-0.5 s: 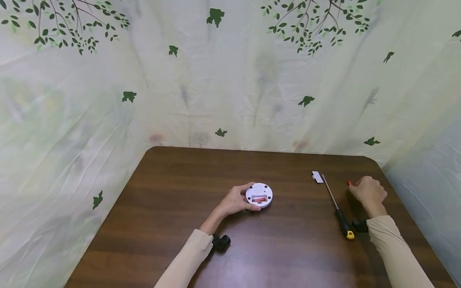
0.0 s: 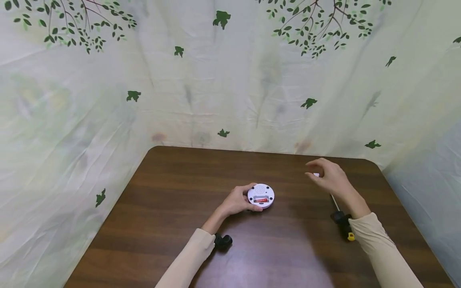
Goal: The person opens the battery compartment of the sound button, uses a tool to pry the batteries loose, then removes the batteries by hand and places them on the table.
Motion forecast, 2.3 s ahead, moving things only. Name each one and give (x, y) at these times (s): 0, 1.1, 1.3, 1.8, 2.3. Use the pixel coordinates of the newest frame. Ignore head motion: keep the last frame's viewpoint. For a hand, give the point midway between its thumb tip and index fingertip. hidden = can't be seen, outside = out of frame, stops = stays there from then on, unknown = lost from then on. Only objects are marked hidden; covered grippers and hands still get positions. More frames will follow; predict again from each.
red battery: (262, 201) (259, 200) (264, 196) (298, 184) hidden
right hand: (300, 171) (255, 202) (259, 198) (294, 185) (350, 185)

